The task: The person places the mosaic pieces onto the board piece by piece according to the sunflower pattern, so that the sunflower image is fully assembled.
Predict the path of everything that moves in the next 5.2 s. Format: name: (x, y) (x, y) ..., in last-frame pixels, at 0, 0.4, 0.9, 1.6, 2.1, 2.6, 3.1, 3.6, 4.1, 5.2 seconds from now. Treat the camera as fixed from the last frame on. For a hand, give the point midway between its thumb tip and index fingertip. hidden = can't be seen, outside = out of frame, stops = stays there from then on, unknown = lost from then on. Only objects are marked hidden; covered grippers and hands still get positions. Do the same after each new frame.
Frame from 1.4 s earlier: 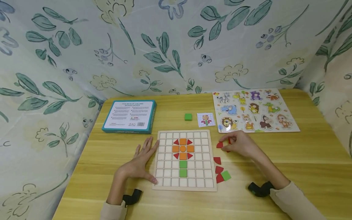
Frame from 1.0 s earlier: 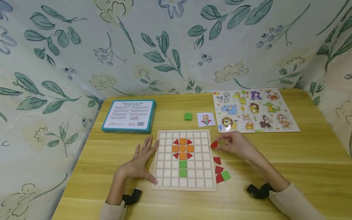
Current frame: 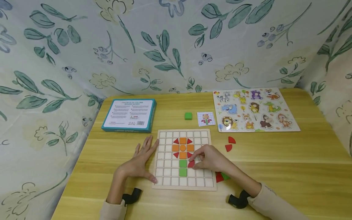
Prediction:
red quarter-circle tile: (232, 140) (232, 140) (231, 141) (230, 143) (231, 143) (232, 141) (208, 154) (199, 164) stops
right hand: (194, 165) (194, 165) (221, 147) (234, 144) (232, 144) (232, 143) (209, 156) (200, 166) (201, 165) (198, 166)

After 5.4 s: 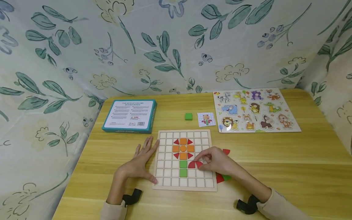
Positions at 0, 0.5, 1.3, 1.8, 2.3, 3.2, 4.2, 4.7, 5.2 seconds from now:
right hand: (199, 167) (201, 165) (201, 165) (201, 166) (209, 156) (228, 154) (225, 157) (225, 156) (225, 154)

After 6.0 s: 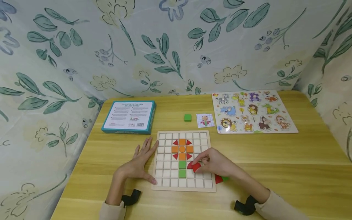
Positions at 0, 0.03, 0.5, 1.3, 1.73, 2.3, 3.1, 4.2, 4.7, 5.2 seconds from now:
red quarter-circle tile: (196, 167) (196, 167) (192, 174) stops
green square tile: (225, 178) (225, 178) hidden hidden hidden hidden (225, 176) (225, 169) (226, 164) (198, 170)
right hand: (196, 170) (196, 170) (193, 176) (191, 175) (190, 175) (191, 172) (229, 172) (231, 169) (230, 165) (202, 172)

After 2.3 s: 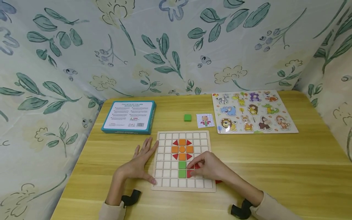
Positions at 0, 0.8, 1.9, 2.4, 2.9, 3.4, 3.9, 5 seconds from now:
green square tile: hidden (225, 176) (225, 169) (226, 164) (198, 170) (183, 183) stops
right hand: (191, 172) (229, 173) (231, 169) (230, 165) (202, 172) (188, 187) (185, 185) (185, 181)

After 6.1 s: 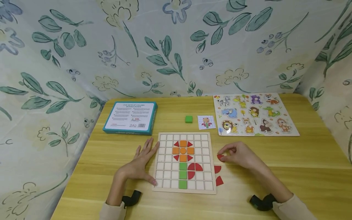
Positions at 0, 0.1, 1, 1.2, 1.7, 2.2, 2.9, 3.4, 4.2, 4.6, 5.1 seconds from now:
red quarter-circle tile: (221, 157) (222, 156) (223, 155) (223, 155) (224, 155) (224, 155) (225, 156) (226, 156) (225, 154) (221, 152) (195, 157)
right hand: (222, 158) (223, 157) (227, 157) (226, 155) (224, 157) (228, 157) (226, 158) (227, 157) (225, 156) (221, 154) (195, 159)

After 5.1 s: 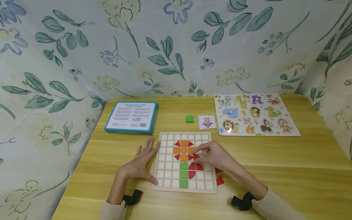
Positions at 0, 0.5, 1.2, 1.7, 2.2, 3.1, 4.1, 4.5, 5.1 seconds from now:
red quarter-circle tile: (196, 156) (178, 166) (177, 166) stops
red quarter-circle tile: (217, 170) (217, 170) (217, 170) (217, 170) (217, 170) (217, 170) (217, 170) (217, 170) (220, 162)
right hand: (196, 159) (178, 168) (178, 166) (177, 167) (176, 167) (176, 167) (182, 159) (214, 157) (223, 160)

